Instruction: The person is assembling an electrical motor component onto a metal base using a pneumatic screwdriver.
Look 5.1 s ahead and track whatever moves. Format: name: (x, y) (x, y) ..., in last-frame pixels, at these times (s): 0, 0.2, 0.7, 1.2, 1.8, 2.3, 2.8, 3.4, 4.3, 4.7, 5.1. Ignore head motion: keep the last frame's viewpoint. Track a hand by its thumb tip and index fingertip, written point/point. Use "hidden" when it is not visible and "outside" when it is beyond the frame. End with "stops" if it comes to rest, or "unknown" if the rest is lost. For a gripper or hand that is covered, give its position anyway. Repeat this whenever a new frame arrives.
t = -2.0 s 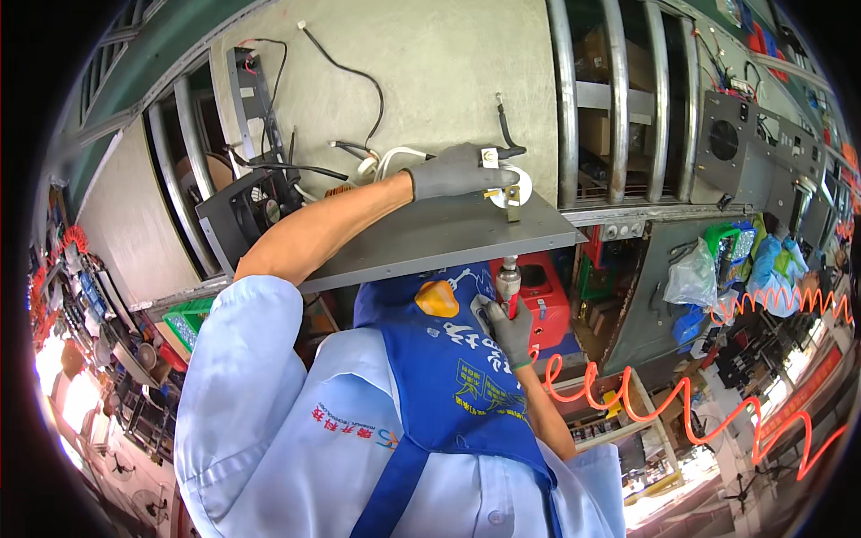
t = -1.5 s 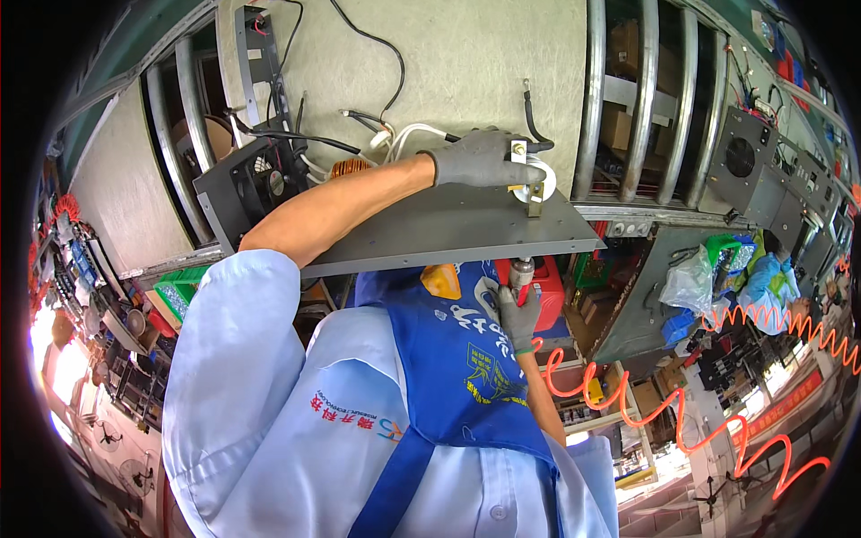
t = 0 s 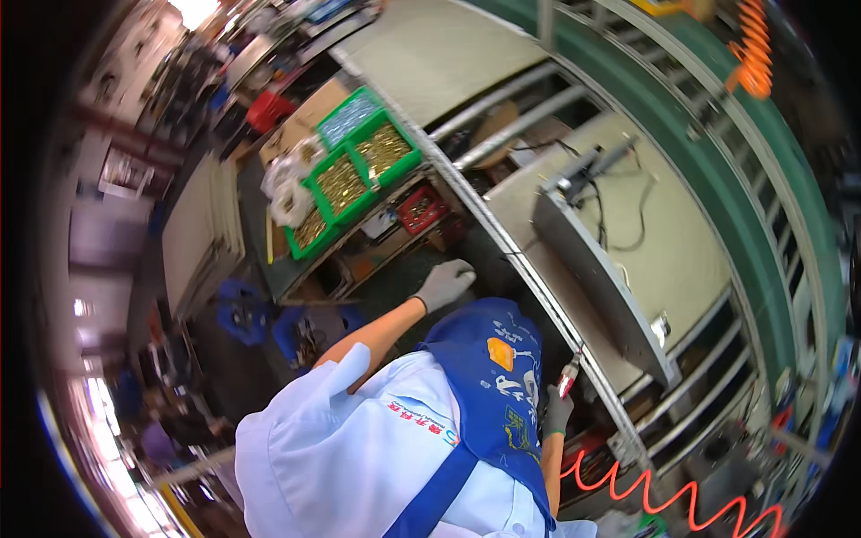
red and silver pneumatic screwdriver: (568, 378) (570, 377) (568, 379) (568, 377) (568, 384) (565, 381) (562, 375) (560, 396) (568, 398) (566, 397) (545, 395)
left hand: (471, 274)/(470, 269) (379, 255)/(379, 255) (318, 239)/(307, 235) (308, 238)/(308, 235) (321, 235)/(322, 236) (387, 219)/(389, 219) (566, 309)/(564, 306) (574, 330)/(574, 336) (608, 356)/(593, 359) (627, 263)/(631, 262) (557, 251)/(561, 247)
right hand: (549, 388)/(549, 393) (554, 382)/(556, 387) (557, 378)/(556, 387) (557, 376)/(556, 387) (557, 381)/(557, 390) (552, 378)/(551, 385) (542, 384)/(540, 391) (536, 412)/(542, 414) (541, 413)/(553, 414) (537, 403)/(543, 410) (519, 394)/(523, 405)

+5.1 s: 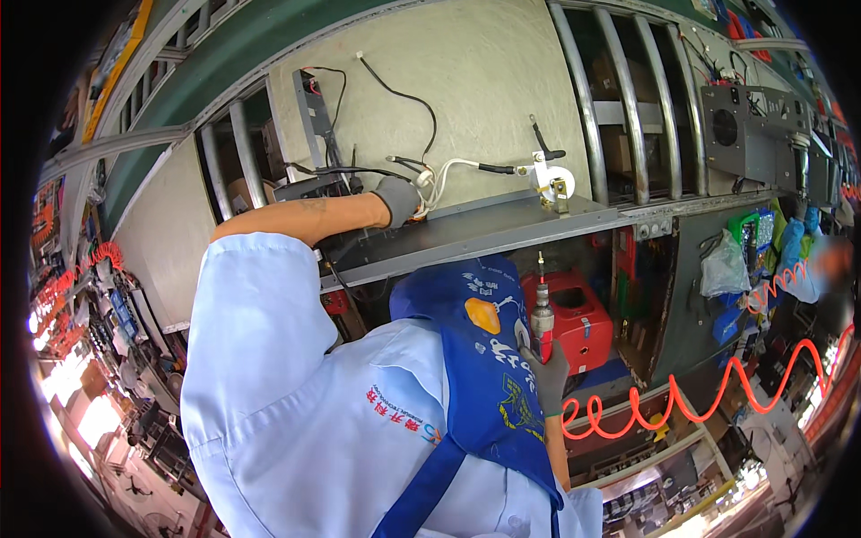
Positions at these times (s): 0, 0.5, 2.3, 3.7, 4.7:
red and silver pneumatic screwdriver: (542, 317) (531, 318) (642, 274) (535, 308) (528, 285)
copper coil with white leads: (414, 208) (419, 208) (509, 198) hidden (512, 209)
left hand: (403, 223)/(401, 211) (421, 213)/(412, 199) (494, 198)/(511, 187) (515, 207)/(515, 206) (518, 195)/(519, 192)
right hand: (525, 349)/(539, 343) (513, 349)/(529, 342) (599, 284)/(606, 283) (520, 334)/(535, 327) (512, 306)/(524, 306)

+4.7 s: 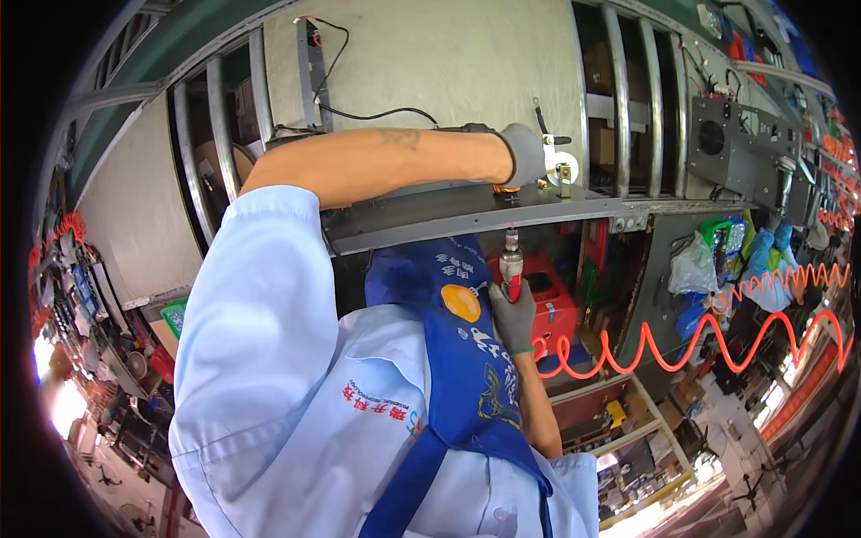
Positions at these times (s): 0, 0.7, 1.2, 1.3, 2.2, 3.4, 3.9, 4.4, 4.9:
red and silver pneumatic screwdriver: (511, 266) (527, 247) (537, 250) (539, 248) (524, 260) (514, 255) (519, 267) (516, 276) (514, 275)
copper coil with white leads: (506, 188) hidden hidden hidden hidden (530, 188) (518, 183) (509, 169) (501, 157)
left hand: (514, 175)/(514, 172) (317, 298)/(313, 287) (226, 354)/(225, 352) (216, 349)/(215, 347) (191, 315)/(188, 312) (467, 253)/(476, 238) (525, 174)/(529, 169) (511, 203)/(516, 199) (506, 201)/(515, 198)
right hand: (494, 286)/(505, 288) (512, 254)/(516, 258) (528, 250)/(528, 257) (530, 246)/(530, 257) (508, 267)/(511, 278) (499, 277)/(501, 283) (503, 291)/(510, 291) (498, 295)/(508, 295) (497, 297)/(507, 296)

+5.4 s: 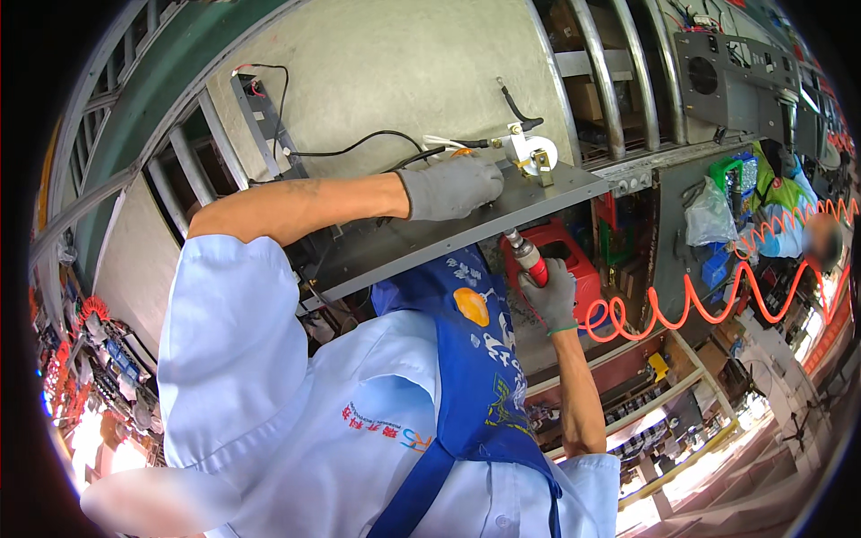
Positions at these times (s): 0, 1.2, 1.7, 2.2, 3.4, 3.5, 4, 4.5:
red and silver pneumatic screwdriver: (527, 257) (507, 264) (522, 277) (523, 289) (538, 298) (537, 302) (543, 293) (557, 290)
copper coil with white leads: (464, 157) hidden (483, 182) (483, 182) (483, 182) (483, 182) (483, 182) (477, 168)
long black cable harness: (417, 157) (417, 157) (417, 157) (417, 157) (417, 157) (417, 157) (417, 157) (326, 140)
left hand: (475, 200)/(483, 198) (500, 182)/(506, 170) (462, 209)/(455, 194) (489, 221)/(488, 219) (533, 263)/(541, 261) (532, 266)/(544, 263) (538, 263)/(534, 247) (441, 144)/(438, 128)
right hand: (520, 276)/(542, 267) (496, 287)/(509, 284) (510, 301)/(519, 295) (515, 316)/(521, 308) (526, 330)/(542, 315) (520, 338)/(532, 320) (519, 330)/(528, 310) (530, 320)/(540, 308)

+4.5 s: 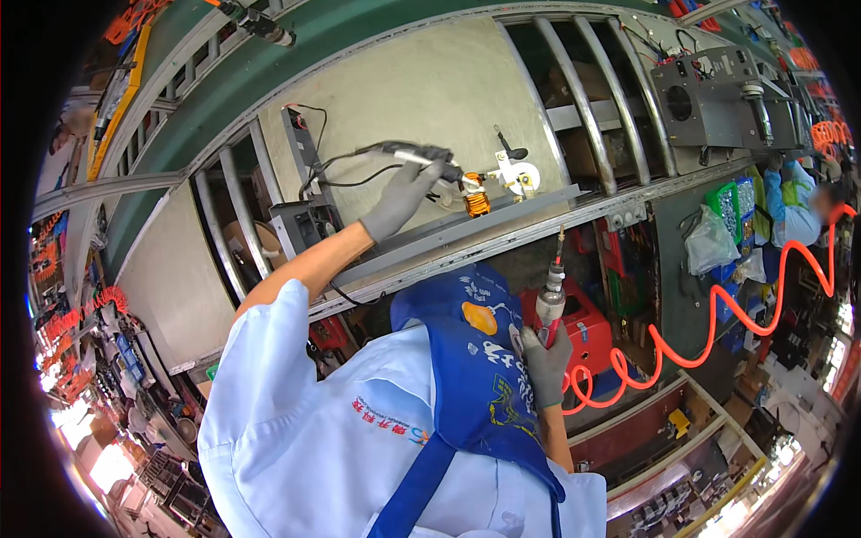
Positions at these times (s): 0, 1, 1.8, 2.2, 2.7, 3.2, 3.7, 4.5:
red and silver pneumatic screwdriver: (550, 301) (527, 318) (519, 315) (515, 308) (516, 298) (521, 289) stops
copper coil with white leads: (475, 194) (479, 199) (479, 199) (479, 199) (481, 199) (492, 206) (502, 212) (508, 209)
long black cable harness: (352, 155) (418, 188) (391, 125) (349, 158) stops
left hand: (440, 165)/(442, 159) (426, 187)/(419, 182) (397, 101)/(390, 106) (462, 160)/(474, 159) (454, 194)/(475, 166) (473, 217)/(496, 201) (489, 206)/(504, 198) (494, 204)/(504, 200)
right hand: (525, 330)/(536, 320) (506, 338)/(518, 334) (503, 339)/(516, 338) (498, 333)/(513, 331) (503, 316)/(515, 315) (507, 305)/(523, 301) (509, 306)/(525, 307) (514, 306)/(529, 306)

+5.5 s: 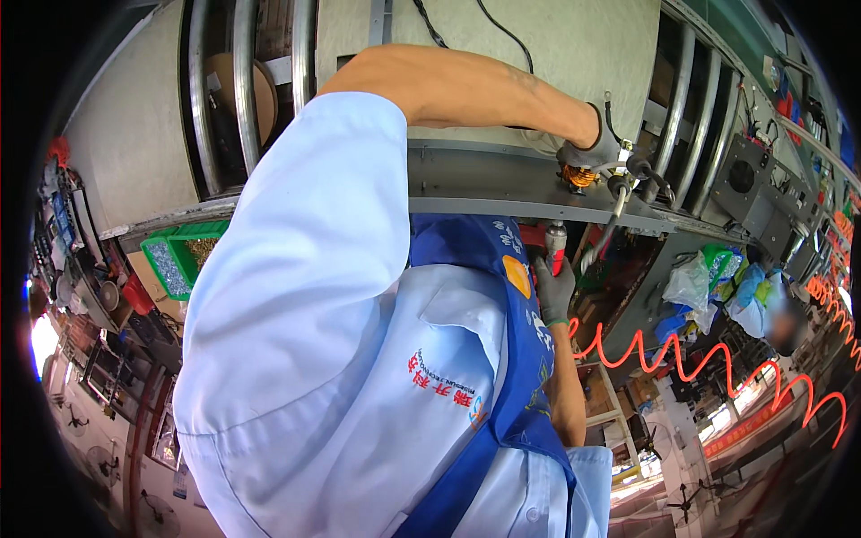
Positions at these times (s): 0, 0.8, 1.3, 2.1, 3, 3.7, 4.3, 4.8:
red and silver pneumatic screwdriver: (556, 246) (548, 241) (541, 229) (542, 233) (538, 242) stops
copper coil with white leads: (579, 174) (580, 172) (591, 166) (591, 166) (563, 158) (559, 157) (555, 160) (546, 156)
left hand: (580, 170)/(586, 169) (567, 161)/(593, 156) (493, 204)/(495, 195) (579, 188)/(586, 177) (545, 157)/(542, 156) (542, 161)/(547, 165) (533, 167)/(539, 171) (534, 160)/(539, 165)
right hand: (541, 260)/(548, 261) (530, 252)/(540, 253) (524, 246)/(532, 245) (524, 250)/(531, 251) (520, 253)/(527, 259) stops

